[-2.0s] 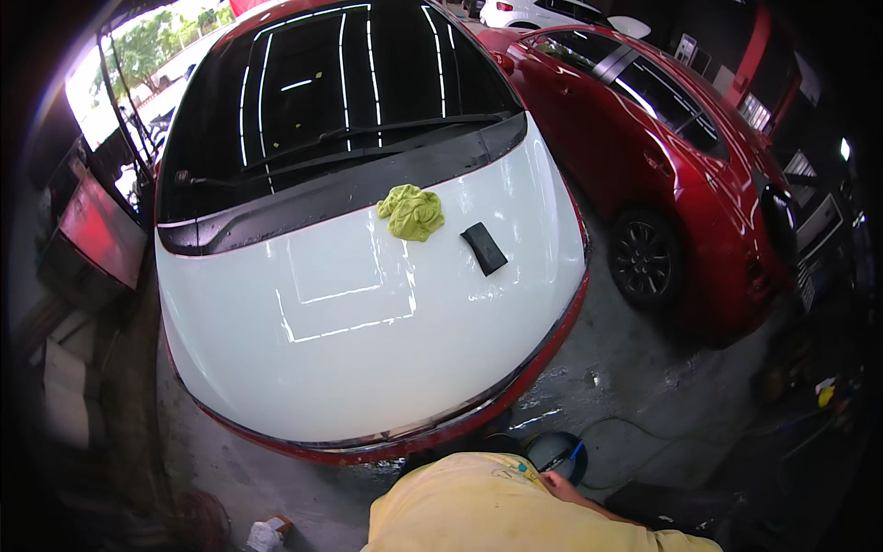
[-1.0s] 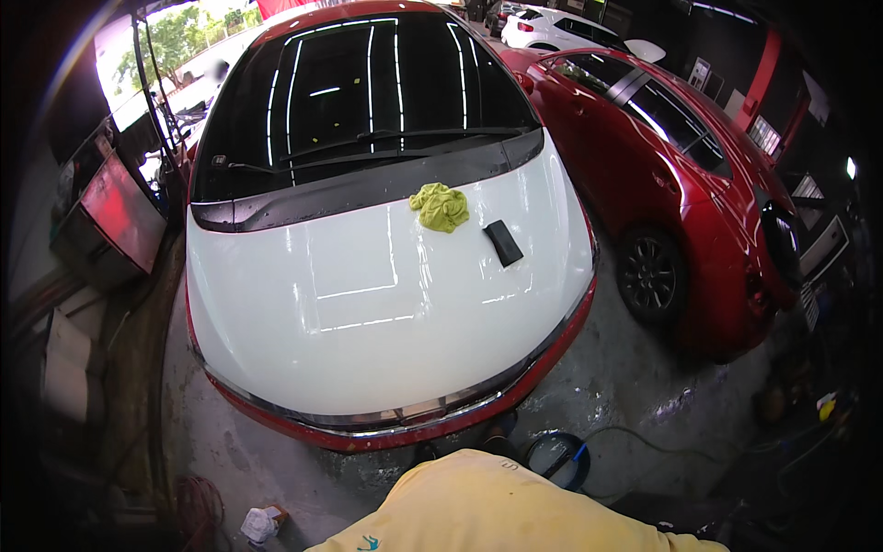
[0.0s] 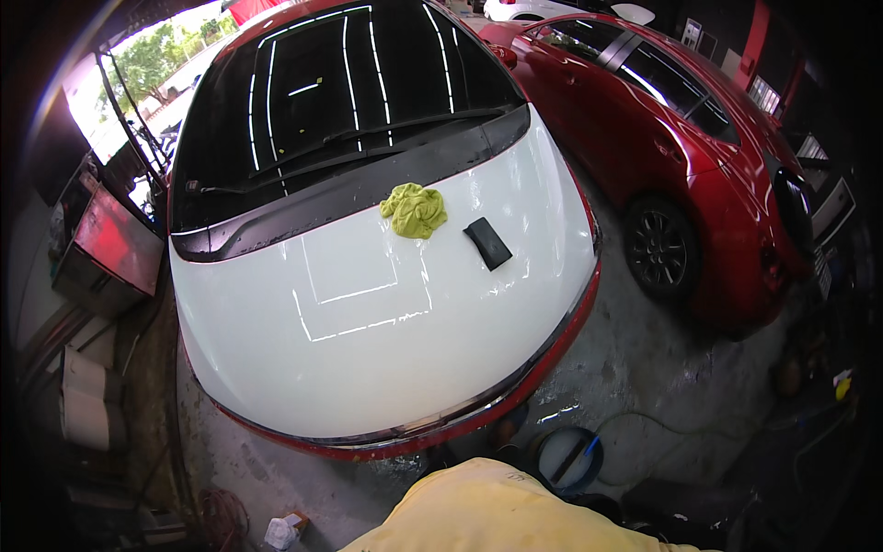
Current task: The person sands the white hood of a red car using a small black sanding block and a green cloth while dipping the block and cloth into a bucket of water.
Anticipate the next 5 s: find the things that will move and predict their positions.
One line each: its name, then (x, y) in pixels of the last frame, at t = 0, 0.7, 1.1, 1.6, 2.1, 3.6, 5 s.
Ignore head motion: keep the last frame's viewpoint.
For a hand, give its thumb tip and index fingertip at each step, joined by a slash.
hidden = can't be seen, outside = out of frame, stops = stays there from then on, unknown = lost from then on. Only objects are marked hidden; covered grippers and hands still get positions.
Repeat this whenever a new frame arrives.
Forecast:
green cloth: (414, 210) (414, 210) (414, 210) (414, 210) (414, 210) (464, 192) (375, 225)
black sanding block: (487, 243) (487, 243) (487, 243) (487, 243) (487, 243) (517, 182) (494, 172)
left hand: (322, 524)/(317, 522) (407, 502)/(403, 493) (426, 465)/(425, 456) (435, 460)/(439, 454) (406, 470)/(413, 469) (488, 206)/(480, 201) (400, 241)/(393, 232)
right hand: (554, 490)/(558, 489) (561, 485)/(567, 482) (556, 495)/(564, 492) (530, 491)/(535, 487) (551, 492)/(543, 491) (516, 195)/(520, 181) (497, 187)/(497, 171)

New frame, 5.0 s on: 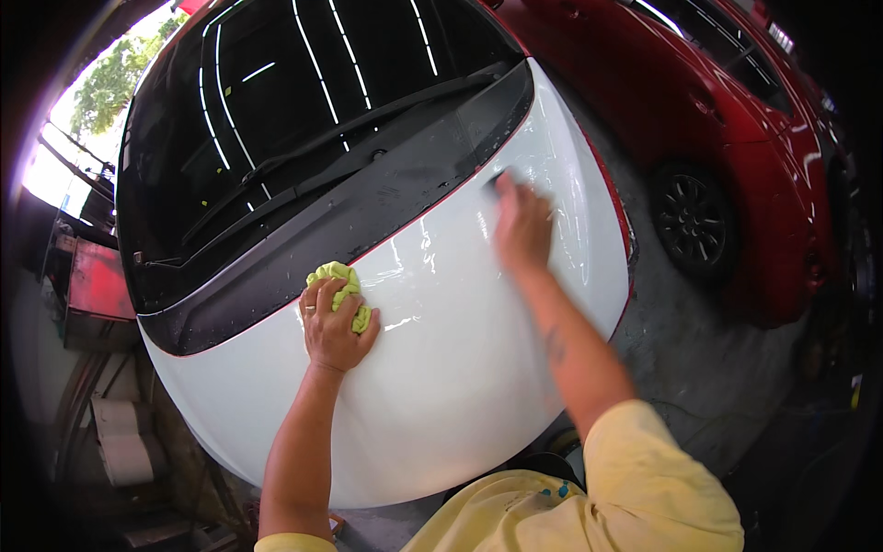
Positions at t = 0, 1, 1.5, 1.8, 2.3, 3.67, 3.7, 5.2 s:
green cloth: (337, 290) (348, 279) (351, 274) (354, 274) (351, 273) (369, 271) (364, 273) (349, 273)
black sanding block: (497, 185) (483, 317) (472, 355) (482, 364) (485, 376) (568, 236) (543, 243) (510, 387)
left hand: (370, 313)/(359, 304) (372, 316)/(375, 285) (374, 310)/(374, 279) (375, 307)/(376, 280) (369, 304)/(371, 277) (386, 306)/(386, 277) (385, 307)/(385, 277) (366, 295)/(368, 267)
right hand: (503, 202)/(502, 177) (490, 338)/(487, 317) (477, 376)/(473, 356) (479, 381)/(486, 364) (482, 395)/(490, 379) (546, 262)/(555, 243) (540, 264)/(550, 246) (504, 406)/(517, 392)

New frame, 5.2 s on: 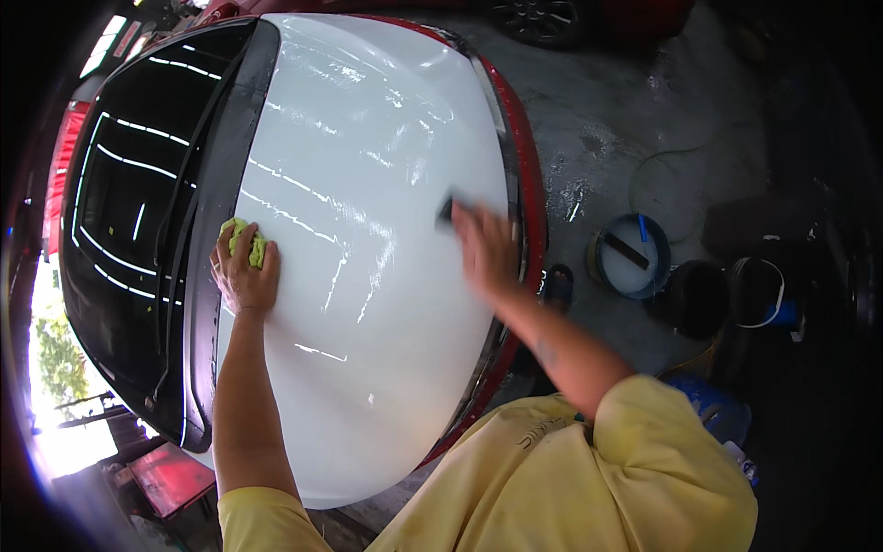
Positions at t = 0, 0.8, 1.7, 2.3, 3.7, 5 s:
black sanding block: (450, 213) (439, 114) (355, 195) (331, 177) (470, 244) (634, 151)
left hand: (268, 245)/(253, 225) (272, 233)/(258, 213) (281, 247)/(265, 229) (284, 259)/(268, 237) (395, 192)/(358, 157) (365, 56)/(328, 46)
right hand: (460, 233)/(454, 208) (449, 143)/(437, 124) (376, 205)/(348, 192) (357, 178)/(325, 174) (488, 263)/(463, 240) (633, 156)/(629, 144)

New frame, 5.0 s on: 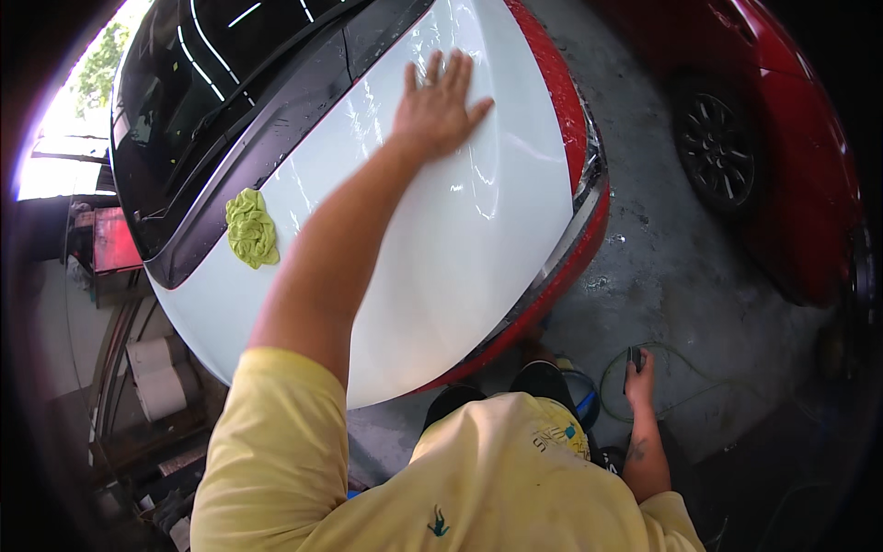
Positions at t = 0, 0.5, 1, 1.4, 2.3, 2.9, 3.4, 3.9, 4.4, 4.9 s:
green cloth: (251, 228) (251, 228) (255, 203) (255, 206) (253, 205) (258, 196) (254, 200) stops
black sanding block: (635, 359) (518, 247) (481, 254) (505, 139) (471, 288) (516, 210) (473, 288) (449, 347) (467, 314) (488, 268)
left hand: (489, 103)/(465, 55) (483, 316)/(486, 271) (289, 203)/(271, 181) (279, 202)/(271, 186) (274, 204)/(268, 188) (274, 197)/(269, 180) (268, 200)/(265, 183) (267, 199)/(264, 181) (264, 201)/(263, 184) (265, 206)/(263, 189)
right hand: (628, 362)/(640, 348) (503, 262)/(532, 217) (463, 262)/(496, 231) (492, 147)/(520, 118) (460, 286)/(485, 258) (502, 212)/(534, 188) (460, 289)/(489, 269) (437, 353)/(460, 335) (458, 313)/(472, 293) (486, 280)/(494, 256)

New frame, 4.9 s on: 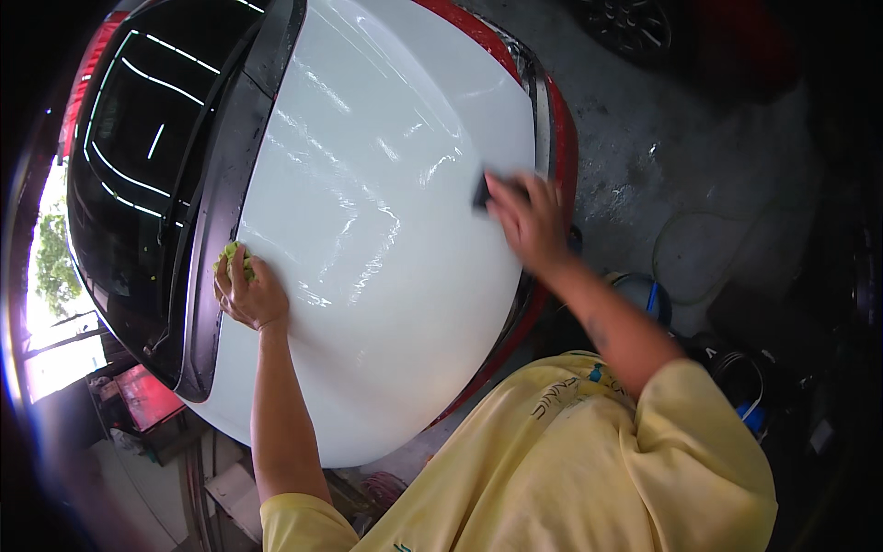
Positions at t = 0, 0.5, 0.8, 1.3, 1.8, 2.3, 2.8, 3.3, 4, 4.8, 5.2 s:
green cloth: (235, 261) (234, 264) (232, 252) (234, 256) (244, 279) stops
black sanding block: (487, 192) (485, 164) (436, 48) (420, 40) (504, 224) (567, 196) (512, 213) (513, 234) (443, 63) (476, 133) (528, 106)
left hand: (251, 260)/(242, 246) (249, 264)/(240, 251) (251, 256)/(242, 243) (251, 258)/(243, 244) (322, 225)/(314, 198) (470, 143)/(451, 92) (442, 200)/(430, 151) (424, 168)/(401, 119) (437, 158)/(418, 111) (421, 171)/(400, 140) (381, 27)/(327, 20)
right hand: (492, 206)/(486, 177) (492, 182)/(487, 150) (442, 56)/(438, 34) (425, 48)/(419, 25) (489, 254)/(504, 209) (560, 213)/(575, 180) (510, 226)/(508, 194) (510, 253)/(511, 222) (444, 78)/(440, 47) (487, 153)/(465, 121) (535, 128)/(518, 90)

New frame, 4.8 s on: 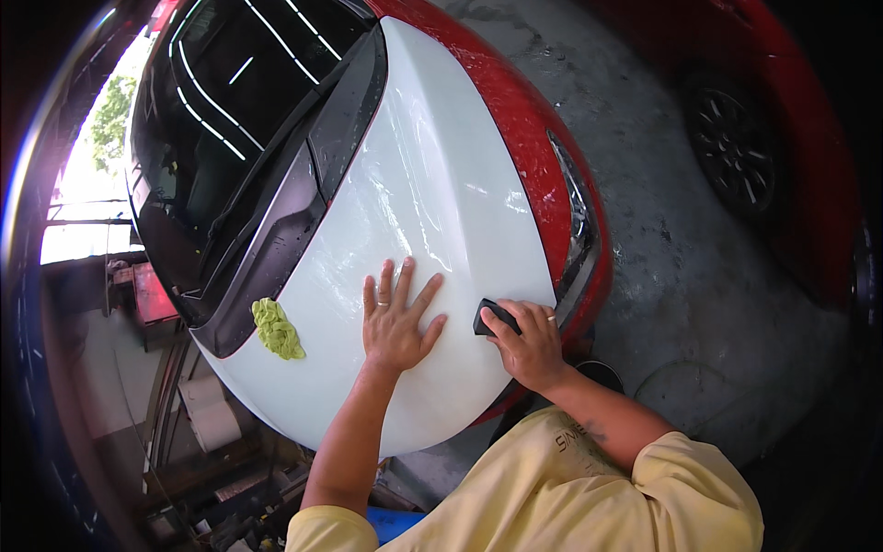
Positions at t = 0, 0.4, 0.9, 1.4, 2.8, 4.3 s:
green cloth: (277, 328) (277, 328) (277, 328) (277, 328) (307, 350) (267, 335)
black sanding block: (493, 319) (553, 308) (565, 308) (607, 301) (356, 342) (315, 288)
left hand: (441, 315)/(435, 277) (460, 147)/(409, 107) (491, 227)/(451, 183) (471, 97)/(412, 69) (332, 351)/(323, 348) (292, 340)/(280, 325)
right hand: (494, 335)/(486, 310) (548, 326)/(551, 292) (562, 324)/(565, 288) (599, 315)/(609, 281) (363, 347)/(345, 338) (327, 291)/(315, 276)

